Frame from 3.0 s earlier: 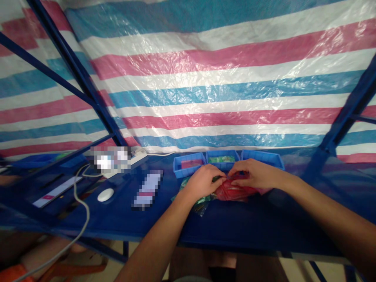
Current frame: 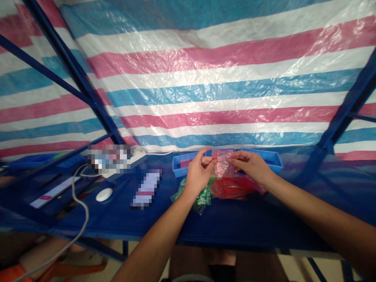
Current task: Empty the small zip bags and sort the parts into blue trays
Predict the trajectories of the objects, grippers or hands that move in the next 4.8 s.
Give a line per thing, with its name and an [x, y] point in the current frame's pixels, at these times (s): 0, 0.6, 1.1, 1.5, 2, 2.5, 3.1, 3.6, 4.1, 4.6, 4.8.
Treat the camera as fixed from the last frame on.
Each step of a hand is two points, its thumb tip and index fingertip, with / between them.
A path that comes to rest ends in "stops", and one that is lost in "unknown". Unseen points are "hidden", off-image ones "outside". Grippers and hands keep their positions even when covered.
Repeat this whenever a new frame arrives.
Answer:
small pink zip bag: [223, 164] [225, 155] [227, 161] [223, 158] [191, 158] [196, 160] [195, 160] [195, 158] [185, 162] stops
left hand: [218, 161]/[212, 149] [226, 169]/[226, 160] [223, 167]/[224, 159] [221, 162]/[212, 151] [182, 159]/[184, 153] [191, 159]/[193, 158] [189, 158]/[191, 154] [187, 155]/[188, 153] [190, 157]/[188, 161] [204, 156]/[205, 161] [208, 157]/[209, 162]
right hand: [228, 160]/[228, 159] [228, 160]/[230, 158] [228, 161]/[229, 146] [234, 153]/[234, 153] [229, 158]/[227, 157] [221, 176]/[219, 171] [222, 204]/[213, 187] [220, 192]/[215, 189] [220, 196]/[216, 195] [213, 209]/[202, 199] [211, 204]/[205, 202]

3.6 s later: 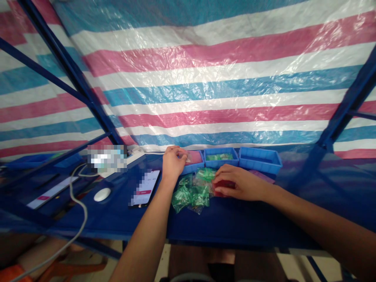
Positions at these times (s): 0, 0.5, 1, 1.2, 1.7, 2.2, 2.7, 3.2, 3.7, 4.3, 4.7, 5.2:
small pink zip bag: [193, 157] [182, 162] stops
small green zip bag: [203, 178] [203, 178] [203, 178] [203, 181] [216, 164] [218, 162] [220, 164] stops
left hand: [185, 155]/[186, 152] [189, 157]/[186, 160] [202, 155]/[203, 161] [206, 156]/[207, 161] [203, 154]/[214, 159] [219, 168]/[215, 151] [220, 171]/[217, 150] [218, 174]/[222, 156] [220, 166]/[220, 169] [222, 168]/[221, 162] [220, 168]/[220, 163] [223, 169]/[224, 164]
right hand: [218, 192]/[213, 189] [218, 195]/[214, 194] [211, 209]/[200, 199] [209, 204]/[203, 202] [226, 165]/[225, 164] [223, 166]/[222, 156] [222, 167]/[223, 162] [222, 173]/[221, 167] [223, 165]/[223, 160] [224, 164]/[225, 164] [222, 169]/[222, 163] [221, 169]/[225, 165]

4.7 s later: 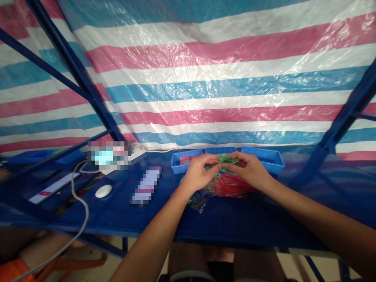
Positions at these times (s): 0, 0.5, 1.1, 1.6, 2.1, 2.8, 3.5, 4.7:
left hand: [223, 166]/[223, 162] [226, 168]/[226, 163] [222, 163]/[222, 161] [225, 165]/[225, 161] [222, 169]/[222, 162] [225, 166]/[224, 159] [219, 159]/[219, 156] [220, 174]/[222, 171]
right hand: [225, 167]/[224, 161] [224, 167]/[228, 164] [225, 165]/[225, 161] [228, 160]/[228, 159] [224, 166]/[224, 162] [225, 165]/[225, 161] [223, 169]/[223, 166] [233, 158]/[229, 154]

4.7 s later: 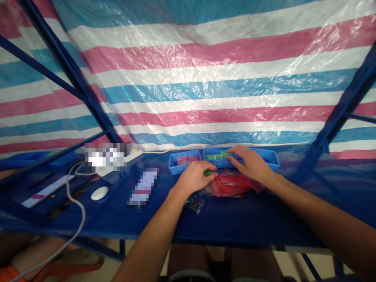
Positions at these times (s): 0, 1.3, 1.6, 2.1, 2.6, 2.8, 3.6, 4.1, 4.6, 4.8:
small green zip bag: [208, 172] [219, 161] [220, 163] [218, 159] [218, 159] [219, 158] [222, 162] [218, 157] [217, 158] [215, 155]
left hand: [217, 175]/[218, 171] [222, 168]/[216, 153] [218, 169]/[224, 163] [221, 169]/[217, 154] [216, 164]/[217, 160] [220, 166]/[215, 150] [226, 175]/[224, 159] [217, 162]/[213, 150] [221, 166]/[222, 160] [212, 157]/[213, 153]
right hand: [229, 158]/[226, 155] [223, 164]/[222, 156] [225, 159]/[222, 160] [223, 162]/[223, 162] [225, 159]/[223, 167] [223, 162]/[229, 170] [226, 158]/[224, 155] [224, 161]/[225, 167] [220, 172]/[214, 165] [223, 166]/[218, 159]

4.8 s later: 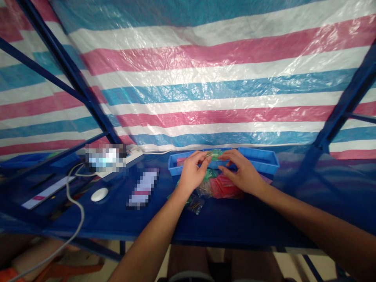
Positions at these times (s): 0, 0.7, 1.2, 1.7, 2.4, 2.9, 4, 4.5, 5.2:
small pink zip bag: hidden [218, 187] [218, 185] [217, 185] [227, 172] [221, 169] [221, 159] [211, 159] [218, 158]
left hand: [211, 158]/[212, 154] [208, 162]/[213, 159] [209, 163]/[214, 162] [210, 164]/[216, 163] [218, 172]/[224, 161] [215, 165]/[218, 163] [212, 160]/[209, 151] [211, 158]/[212, 158] [219, 167]/[220, 166]
right hand: [222, 167]/[217, 160] [218, 192]/[218, 187] [219, 187]/[220, 191] [218, 187]/[223, 186] [225, 165]/[225, 168] [220, 171]/[221, 168] [224, 158]/[230, 159] [224, 158]/[227, 149] [224, 159]/[221, 161]

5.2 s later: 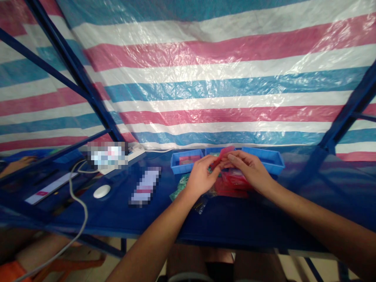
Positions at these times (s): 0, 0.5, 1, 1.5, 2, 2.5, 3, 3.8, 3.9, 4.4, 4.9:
small pink zip bag: [223, 157] [225, 161] [222, 155] [192, 153] [193, 158] [182, 160] stops
small pink zip bag: hidden hidden hidden [223, 185] [223, 185] [223, 185] [224, 181] [219, 162] [220, 162] [223, 159] [217, 158]
left hand: [224, 166]/[224, 165] [225, 165]/[222, 169] [221, 160]/[218, 145] [188, 151]/[184, 149] [189, 157]/[187, 156] [189, 155]/[185, 158] [203, 154]/[203, 158] [219, 159]/[215, 154] [219, 159]/[215, 154] [216, 158]/[213, 150] [218, 160]/[220, 159]
right hand: [229, 158]/[225, 160] [227, 160]/[227, 160] [226, 160]/[228, 154] [226, 160]/[227, 156] [223, 165]/[222, 162] [219, 195]/[213, 178] [222, 181]/[216, 182] [227, 160]/[227, 156] [226, 160]/[228, 160] [228, 158]/[230, 158] [230, 156]/[233, 146]

